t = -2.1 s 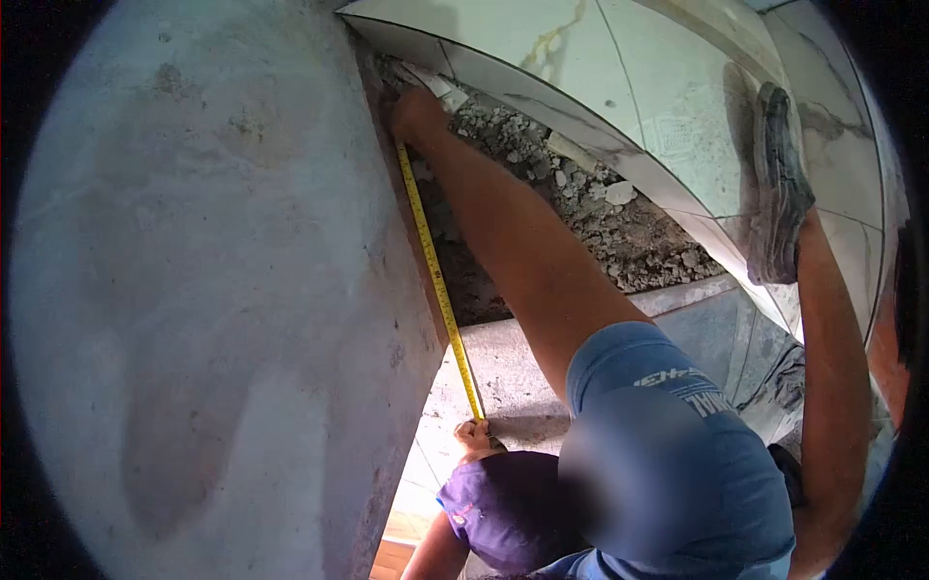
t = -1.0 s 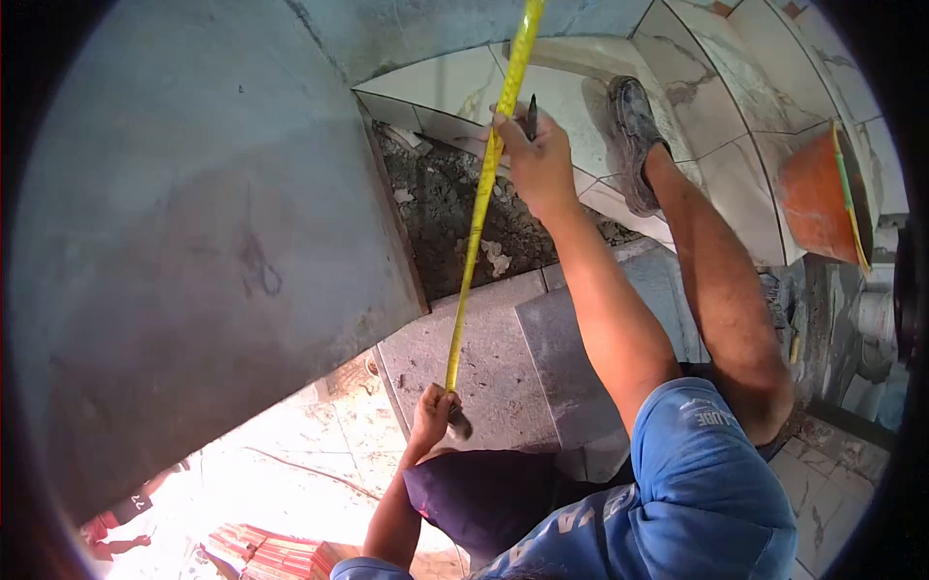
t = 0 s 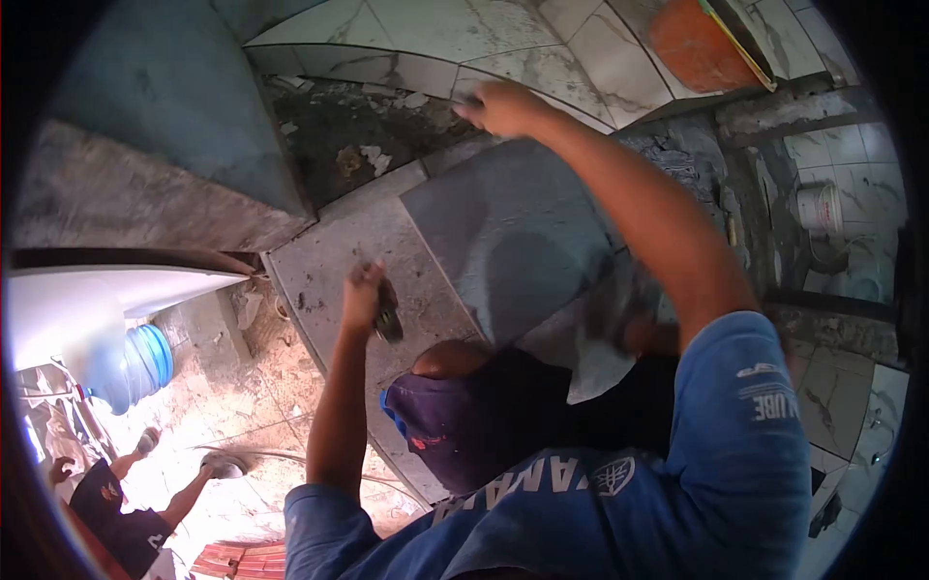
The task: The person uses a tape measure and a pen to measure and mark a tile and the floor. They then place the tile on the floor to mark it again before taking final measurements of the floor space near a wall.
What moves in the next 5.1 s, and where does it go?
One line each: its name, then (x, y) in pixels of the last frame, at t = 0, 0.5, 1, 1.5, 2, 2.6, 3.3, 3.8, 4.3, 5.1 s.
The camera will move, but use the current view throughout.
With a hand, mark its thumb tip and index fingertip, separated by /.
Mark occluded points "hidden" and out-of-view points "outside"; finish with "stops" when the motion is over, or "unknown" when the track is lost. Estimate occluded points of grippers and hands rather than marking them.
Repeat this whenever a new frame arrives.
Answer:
yellow tape measure: (386, 313) (449, 323) (464, 316) (452, 316) (476, 322) (579, 283) (601, 239) (614, 220) (603, 215) (492, 132)
black pen: (469, 100) (640, 232) (598, 233) (589, 220) (602, 227) (606, 239) hidden hidden hidden (591, 263)
gray square tile: (504, 239) (504, 239) (503, 232) (500, 229) (523, 231) stops
left hand: (379, 260)/(383, 276) (458, 281)/(454, 295) (474, 272)/(463, 294) (463, 269)/(444, 296) (483, 279)/(476, 298) (588, 244)/(579, 248) (597, 211)/(595, 220) (615, 190)/(608, 196) (606, 173)/(603, 189) (482, 121)/(490, 117)
right hand: (459, 113)/(481, 110) (641, 230)/(645, 239) (608, 227)/(605, 225) (605, 222)/(603, 222) (615, 221)/(613, 224) (609, 234)/(598, 242) (604, 235)/(594, 216) (618, 214)/(604, 194) (583, 232)/(583, 216) (490, 143)/(486, 103)

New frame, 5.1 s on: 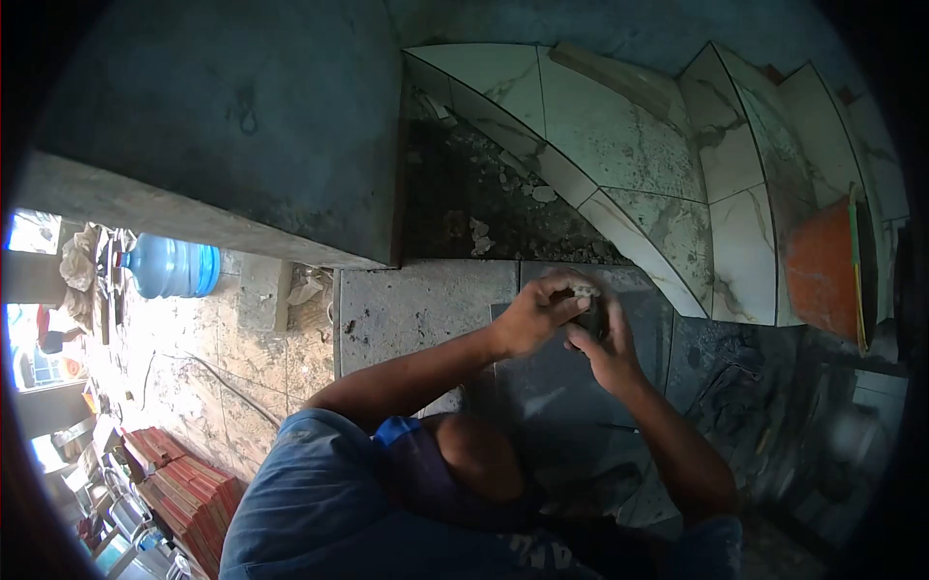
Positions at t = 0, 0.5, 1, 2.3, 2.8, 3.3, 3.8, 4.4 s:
yellow tape measure: (586, 313) (604, 366) (694, 472) (515, 371) (499, 366) (498, 364) (494, 355) (485, 356)
left hand: (583, 298)/(593, 295) (476, 327)/(468, 318) (429, 244)/(432, 242) (416, 120)/(418, 117) (419, 117)/(421, 114) (421, 111)/(424, 109) (418, 110)/(425, 109) (415, 106)/(416, 107)
right hand: (578, 328)/(599, 273) (594, 372)/(600, 358) (694, 479)/(694, 474) (522, 372)/(523, 380) (512, 372)/(513, 379) (512, 371)/(511, 376) (511, 368)/(511, 376) (496, 375)/(498, 383)

